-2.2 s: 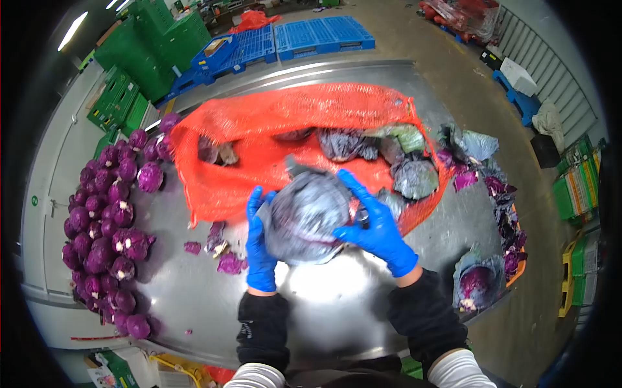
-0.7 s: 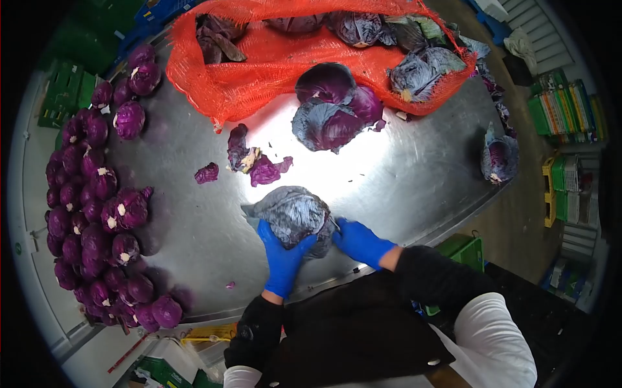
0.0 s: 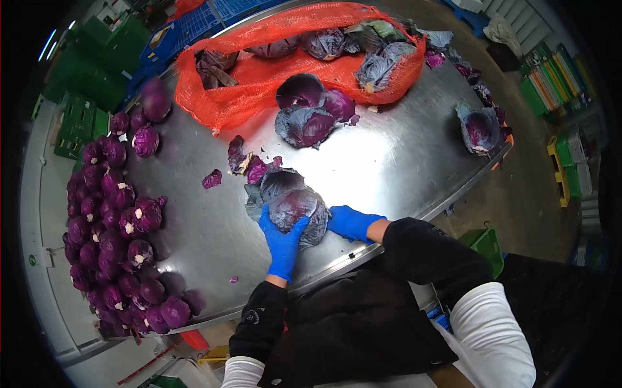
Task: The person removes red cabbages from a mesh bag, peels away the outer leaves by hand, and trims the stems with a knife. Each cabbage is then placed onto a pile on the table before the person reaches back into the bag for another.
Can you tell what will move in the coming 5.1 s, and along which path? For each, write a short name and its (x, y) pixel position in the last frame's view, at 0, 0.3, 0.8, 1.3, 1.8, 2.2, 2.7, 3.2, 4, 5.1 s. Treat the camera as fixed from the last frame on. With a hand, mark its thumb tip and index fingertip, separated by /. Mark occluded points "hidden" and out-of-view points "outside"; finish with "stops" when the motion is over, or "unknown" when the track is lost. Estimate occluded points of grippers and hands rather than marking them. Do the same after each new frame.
large red cabbage: (295, 210) (299, 209) (302, 218) (294, 238) (290, 229) (290, 216) (286, 234) (293, 215) (297, 217) (293, 247)
curved knife: (328, 215) hidden hidden hidden (311, 207) (288, 210) (349, 164) (301, 190) (291, 179) (313, 202)
gray outer leaves with stem: hidden hidden hidden (316, 197) (381, 131) stops
cupped purple cabbage leaf: hidden hidden hidden hidden hidden hidden (346, 146) (269, 122) stops
left hand: (306, 220)/(268, 204) (310, 216)/(272, 201) (309, 216)/(294, 207) (299, 254)/(276, 224) (296, 241)/(266, 216) (310, 222)/(272, 199) (295, 251)/(258, 221) (310, 226)/(261, 205) (310, 229)/(269, 199) (304, 270)/(269, 237)
right hand: (330, 221)/(332, 219) (337, 218)/(338, 215) (333, 225)/(323, 193) (345, 196)/(342, 178) (308, 212)/(303, 190) (305, 221)/(298, 193) (338, 174)/(345, 172) (310, 203)/(312, 185) (295, 189)/(300, 187) (310, 211)/(316, 220)

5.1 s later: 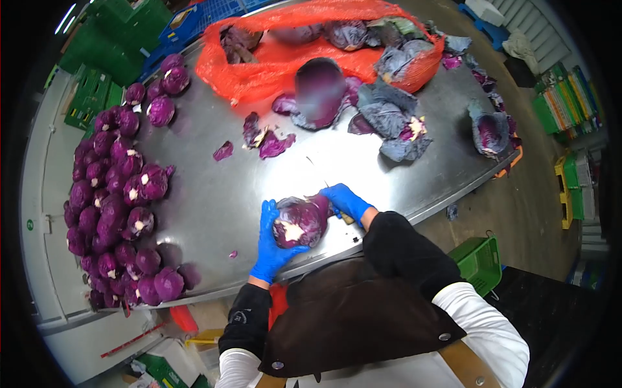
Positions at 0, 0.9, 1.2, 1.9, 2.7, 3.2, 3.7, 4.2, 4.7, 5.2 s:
large red cabbage: (299, 222) (310, 172) (319, 164) (328, 162) (319, 170) (327, 159) (336, 172) (331, 178) (335, 172) (317, 172)
curved knife: (323, 182) (310, 141) (364, 155) (324, 141) (321, 149) (327, 152) (327, 149) stops
left hand: (308, 248)/(277, 209) (287, 170)/(272, 169) (332, 187)/(296, 145) (344, 174)/(309, 138) (326, 192)/(291, 156) (344, 180)/(307, 150) (347, 197)/(321, 157) (340, 201)/(315, 156) (339, 197)/(318, 152) (332, 193)/(297, 165)
right hand: (319, 191)/(324, 201) (317, 176)/(321, 146) (355, 157)/(360, 151) (333, 154)/(338, 144) (326, 166)/(331, 142) (338, 165)/(347, 137) (337, 138)/(348, 142) (334, 165)/(335, 139) (347, 140)/(351, 139) (322, 175)/(336, 150)

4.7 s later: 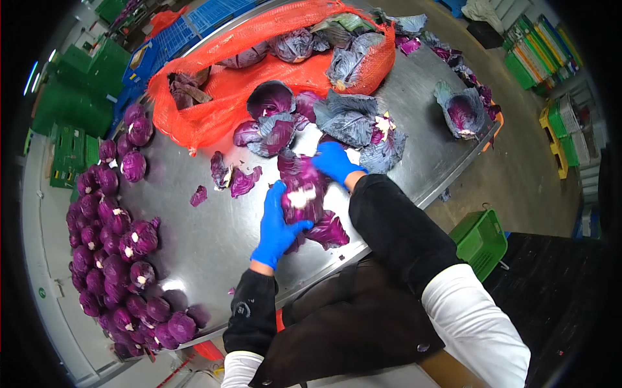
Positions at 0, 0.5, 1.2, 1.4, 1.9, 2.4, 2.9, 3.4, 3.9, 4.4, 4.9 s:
large red cabbage: (302, 201) (285, 206) (279, 207) (276, 205) (283, 203) (289, 199) (288, 227) (289, 233) (288, 242) (286, 244) (273, 243)
curved knife: (286, 178) (285, 178) (274, 190) (273, 209) (286, 188) (316, 183) (295, 188) (317, 185) (270, 222) (308, 185) (303, 223)
bunch of purple cabbage leaves: hidden hidden hidden hidden (323, 211) (323, 207) (337, 186) (337, 186) (337, 186) (321, 208) (315, 203)
left hand: (311, 225)/(281, 185) (303, 223)/(265, 201) (299, 216)/(263, 200) (297, 216)/(265, 199) (303, 222)/(264, 202) (304, 209)/(268, 187) (309, 244)/(268, 219) (305, 247)/(268, 222) (304, 261)/(263, 226) (305, 267)/(263, 231) (293, 259)/(256, 234)
right hand: (311, 160)/(316, 157) (288, 210)/(300, 178) (290, 208)/(283, 184) (292, 214)/(279, 193) (301, 199)/(302, 187) (312, 200)/(313, 182) (297, 212)/(295, 193) (312, 200)/(313, 185) (289, 244)/(276, 213) (316, 201)/(309, 180) (294, 245)/(292, 218)

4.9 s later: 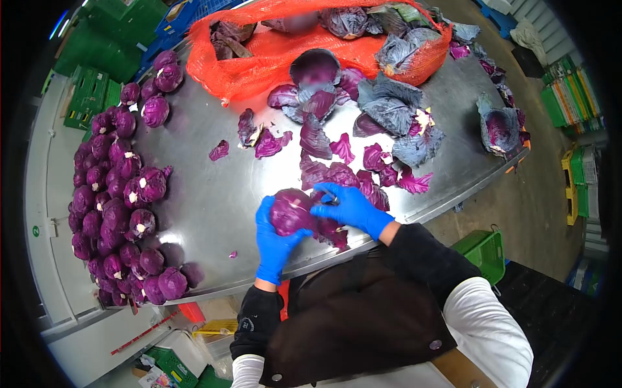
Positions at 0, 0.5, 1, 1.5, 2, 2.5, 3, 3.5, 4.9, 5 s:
large red cabbage: (293, 212) (292, 216) (285, 196) (302, 195) (306, 192) (295, 212) (293, 212) (289, 225) (286, 212) (291, 215)
curved knife: (328, 198) (312, 182) (293, 164) (301, 195) (299, 173) (285, 174) (273, 174) (286, 205) (304, 198) (308, 194)
left hand: (309, 233)/(277, 199) (265, 220)/(296, 210) (310, 213)/(260, 186) (321, 210)/(276, 181) (327, 206)/(284, 176) (317, 230)/(272, 202) (309, 224)/(271, 200) (299, 229)/(274, 207) (291, 231)/(262, 217) (303, 228)/(269, 195)
right hand: (314, 218)/(316, 190) (307, 215)/(304, 180) (302, 180)/(309, 148) (318, 210)/(321, 177) (321, 189)/(312, 176) (333, 158)/(341, 157) (290, 189)/(288, 172) (295, 224)/(288, 195) (294, 218)/(291, 183) (293, 214)/(289, 178)

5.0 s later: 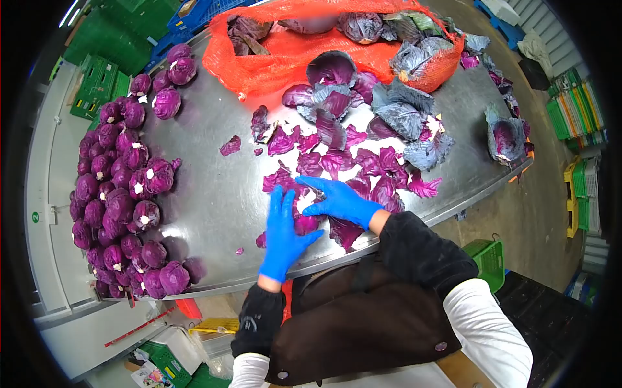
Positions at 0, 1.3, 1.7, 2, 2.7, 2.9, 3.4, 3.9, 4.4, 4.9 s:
large red cabbage: (304, 212) (294, 222) (308, 216) (306, 217) (302, 228) (295, 233) (297, 232) (312, 244) (282, 242) (304, 241)
curved knife: (322, 192) (361, 153) (319, 205) (290, 205) (311, 205) (299, 201) (280, 204) (286, 205) (293, 206) (301, 207)
bunch of purple cabbage leaves: (374, 181) (374, 181) (374, 181) (374, 181) (374, 181) (374, 181) (374, 181) (374, 181) (347, 194) (362, 168)
left hand: (316, 226)/(283, 190) (315, 238)/(273, 214) (316, 219)/(288, 199) (318, 221)/(292, 195) (314, 237)/(286, 215) (305, 239)/(281, 213) (297, 245)/(274, 217) (323, 261)/(284, 229) (267, 253)/(261, 237) (274, 233)/(295, 221)
right hand: (307, 211)/(303, 175) (346, 166)/(349, 164) (332, 211)/(351, 209) (305, 216)/(300, 179) (316, 229)/(308, 206) (307, 224)/(302, 207) (293, 220)/(288, 199) (295, 215)/(297, 184) (341, 181)/(339, 166) (317, 239)/(300, 215)

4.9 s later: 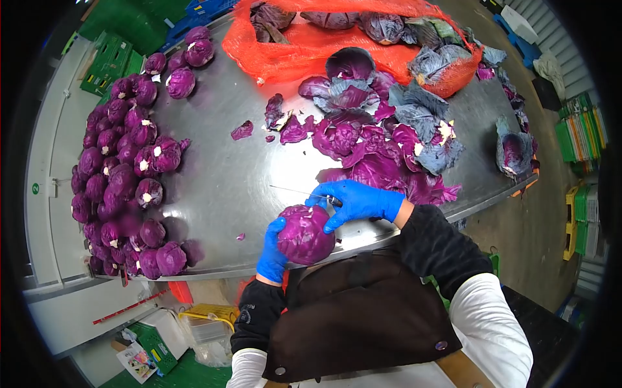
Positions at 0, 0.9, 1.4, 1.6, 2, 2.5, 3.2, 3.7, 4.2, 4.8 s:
large red cabbage: (305, 234) (304, 233) (307, 222) (301, 219) (286, 209) (182, 92) stops
curved knife: (311, 195) (330, 198) (317, 198) (357, 181) (346, 175) (332, 187) (414, 139) (446, 58) (424, 86) (345, 196)
small gray-leaved red cabbage: (428, 66) (428, 66) (428, 66) (428, 66) (428, 66) (428, 66) (428, 66) (429, 66) (402, 89) (293, 197)
bunch of purple cabbage leaves: (377, 163) (377, 163) (377, 163) (377, 163) (376, 156) (377, 165) (474, 153) stops
left hand: (280, 220)/(301, 210) (280, 216)/(300, 211) (289, 206)/(296, 201) (283, 206)/(291, 202) (304, 216)/(283, 193) (170, 138)/(190, 125) (280, 81)/(277, 71) (387, 65)/(389, 63) (389, 82)/(381, 81) (304, 201)/(269, 179)
right hand: (325, 229)/(309, 203) (348, 227)/(357, 217) (333, 228)/(329, 215) (360, 213)/(361, 199) (331, 192)/(330, 179) (329, 201)/(325, 188) (419, 132)/(421, 121) (433, 59)/(443, 58) (410, 92)/(422, 85) (333, 200)/(333, 182)

